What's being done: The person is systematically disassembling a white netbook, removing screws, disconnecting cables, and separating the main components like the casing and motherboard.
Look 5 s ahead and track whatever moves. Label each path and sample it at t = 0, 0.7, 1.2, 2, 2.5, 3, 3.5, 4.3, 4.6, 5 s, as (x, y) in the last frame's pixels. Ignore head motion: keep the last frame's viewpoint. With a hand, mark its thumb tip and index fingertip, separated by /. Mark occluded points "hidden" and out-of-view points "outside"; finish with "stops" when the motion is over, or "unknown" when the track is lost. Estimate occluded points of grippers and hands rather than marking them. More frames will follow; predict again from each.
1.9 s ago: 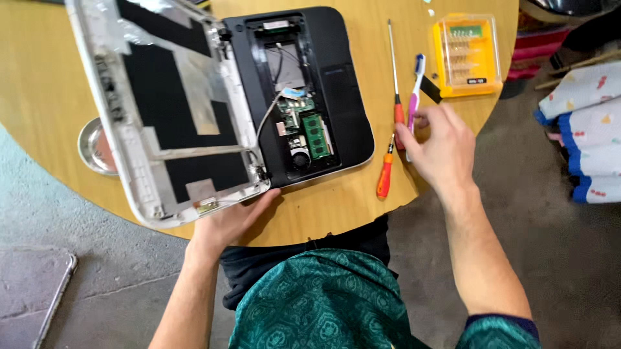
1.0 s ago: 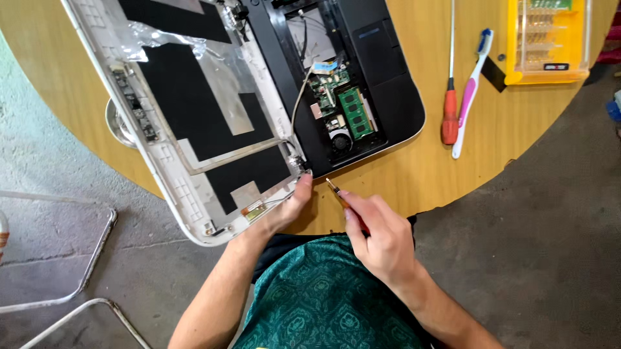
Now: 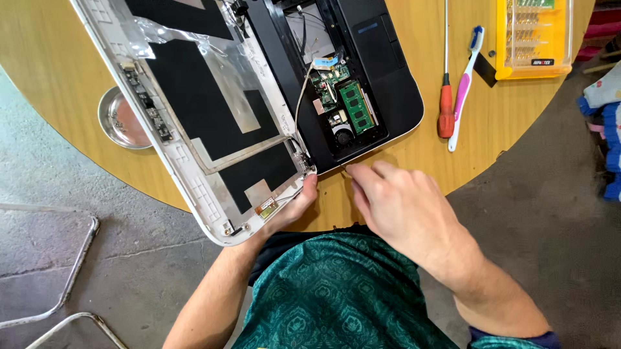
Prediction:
white netbook: (270, 92) (254, 102) (253, 105) (250, 98) (249, 93) stops
small orange and red screwdriver: (360, 188) (356, 180) (366, 195) (373, 178) (465, 142) (515, 151) (526, 170) (539, 183) (536, 187) (525, 204)
black plastic palmrest cover: (332, 72) (332, 72) (332, 72) (327, 62) (376, 15) (434, 7) (443, 28) (448, 35) (450, 39) (442, 50)
left hand: (251, 159)/(280, 159) (249, 175)/(276, 166) (253, 179)/(280, 171) (292, 180)/(277, 163) (291, 181)/(282, 174) (281, 174)/(280, 186) (281, 174)/(279, 179) (284, 173)/(279, 172) (301, 177)/(289, 194) (373, 99)/(364, 79)
right hand: (357, 184)/(356, 181) (356, 186)/(348, 176) (355, 201)/(359, 187) (333, 168)/(363, 174) (414, 111)/(439, 144) (454, 99)/(477, 124) (471, 127)/(519, 112) (483, 138)/(530, 119) (480, 144)/(532, 128) (470, 160)/(504, 153)

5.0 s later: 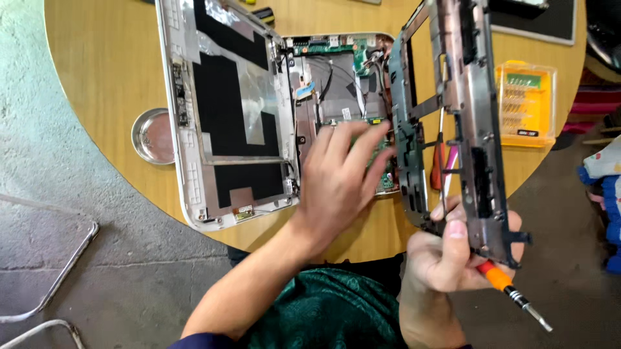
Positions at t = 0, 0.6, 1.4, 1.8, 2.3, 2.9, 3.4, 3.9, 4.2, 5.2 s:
white netbook: (285, 118) (285, 118) (285, 118) (285, 118) (289, 110) (287, 115) (308, 96) (337, 84) (337, 84) (344, 87)
small orange and red screwdriver: (499, 279) (450, 288) (379, 294) (376, 284) (485, 264) (539, 235) (540, 264) (507, 227) (480, 217) (401, 248)
black plastic palmrest cover: (448, 126) (417, 126) (391, 132) (401, 128) (561, 111) (567, 82) (566, 117) (569, 115) (526, 113) (537, 116)
left hand: (387, 151)/(383, 133) (388, 133)/(387, 133) (381, 139)/(377, 140) (375, 140)/(376, 145) (372, 166)/(359, 119) (404, 185)/(403, 180) (337, 218)/(317, 216) (294, 196)/(273, 159) (281, 193)/(272, 154) (443, 296)/(437, 289)
right hand: (458, 227)/(489, 230) (409, 233)/(417, 242) (356, 246)/(371, 265) (364, 254)/(373, 255) (481, 201)/(481, 233) (522, 180)/(534, 216) (533, 202)/(537, 241) (518, 185)/(513, 213) (490, 191)/(488, 207) (380, 235)/(388, 234)

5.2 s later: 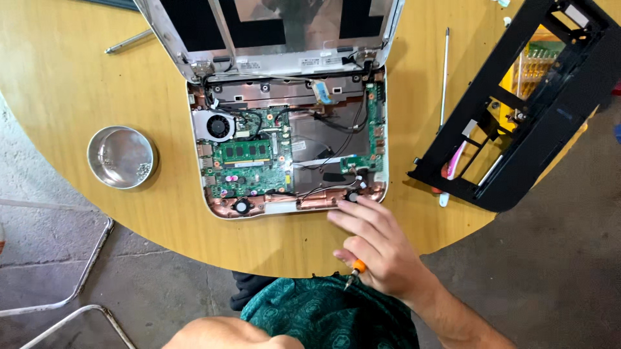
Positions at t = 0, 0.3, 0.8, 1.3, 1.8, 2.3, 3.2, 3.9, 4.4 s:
small orange and red screwdriver: (359, 266) (370, 270) (366, 226) (375, 240) (374, 232) (381, 234) (375, 227) stops
left hand: (395, 327)/(391, 316) (324, 210)/(324, 206) (319, 191)/(331, 177) (314, 200)/(325, 193) (332, 192)/(324, 188) (348, 186)/(340, 185) (342, 184)/(338, 185) (317, 205)/(329, 197) (300, 184)/(312, 179)
right hand: (334, 253)/(348, 249) (351, 254)/(351, 243) (350, 206)/(354, 177) (357, 215)/(356, 193) (358, 210)/(361, 183) (368, 210)/(362, 190) (368, 206)/(359, 186) (371, 206)/(356, 181) (372, 206)/(355, 179)

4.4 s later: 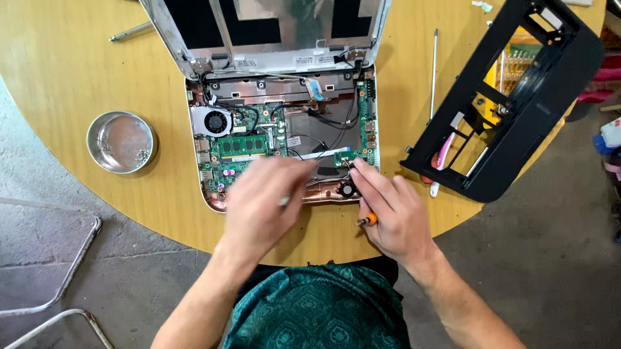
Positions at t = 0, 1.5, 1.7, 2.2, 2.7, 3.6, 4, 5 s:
small orange and red screwdriver: (371, 219) (361, 208) (363, 211) (366, 207) (373, 216) (367, 213) (367, 212) (369, 157)
left hand: (297, 176)/(310, 171) (248, 208)/(259, 187) (249, 209)/(260, 187) (263, 212)/(261, 184) (306, 176)/(298, 154) (284, 153)/(282, 149) (285, 147)/(296, 144) (280, 130)/(289, 122)
right hand: (366, 197)/(351, 171) (344, 194)/(349, 165) (347, 196)/(353, 166) (349, 195)/(353, 167) (359, 198)/(351, 173) (356, 194)/(347, 177) (356, 193)/(347, 177) (359, 150)/(347, 130)

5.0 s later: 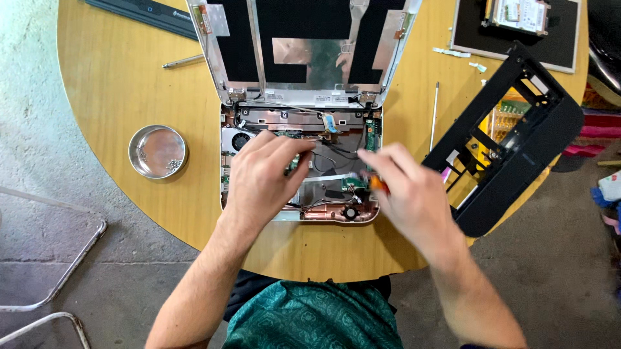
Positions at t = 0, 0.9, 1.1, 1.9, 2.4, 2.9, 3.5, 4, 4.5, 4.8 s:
small orange and red screwdriver: (376, 183) (370, 151) (366, 130) (357, 130) (369, 120) (410, 92) (364, 124) (349, 138) (352, 136) (374, 144)
left hand: (303, 152)/(312, 147) (327, 121)/(329, 111) (339, 117)/(340, 109) (314, 138)/(317, 137) (317, 141)/(318, 140) (327, 155)/(322, 149) (326, 155)/(322, 159) (320, 149)/(321, 152) (318, 165)/(320, 156) (271, 167)/(276, 160)
right hand: (368, 177)/(359, 158) (349, 153)/(351, 136) (339, 134)/(348, 110) (346, 137)/(342, 125) (345, 130)/(359, 105) (381, 85)/(391, 84) (352, 127)/(351, 116) (344, 150)/(337, 138) (344, 148)/(340, 141) (359, 152)/(361, 139)

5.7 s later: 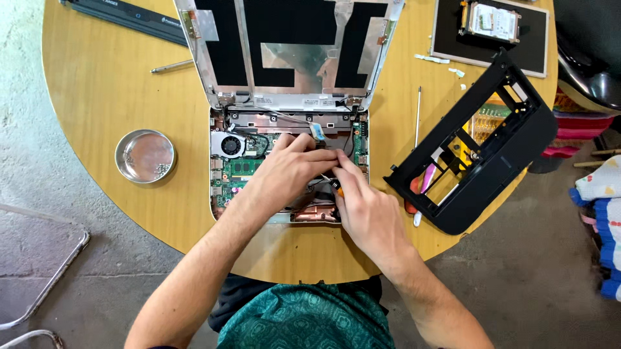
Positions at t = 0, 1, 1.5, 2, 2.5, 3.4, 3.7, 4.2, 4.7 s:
small orange and red screwdriver: (340, 191) (344, 189) (343, 184) (344, 186) (343, 189) (355, 160) (358, 161) (373, 219) (388, 219)
left hand: (318, 167)/(335, 167) (270, 152)/(281, 146) (269, 156)/(281, 147) (268, 152)/(281, 142) (271, 159)/(286, 143) (268, 160)/(281, 143) (268, 161)/(282, 144) (265, 158)/(280, 141) (266, 161)/(280, 138)
right hand: (341, 194)/(337, 174) (339, 190)/(338, 171) (342, 188)/(337, 169) (343, 191)/(340, 174) (339, 191)/(343, 186) (352, 164)/(358, 157) (357, 162)/(360, 161) (353, 205)/(367, 219) (382, 234)/(385, 222)

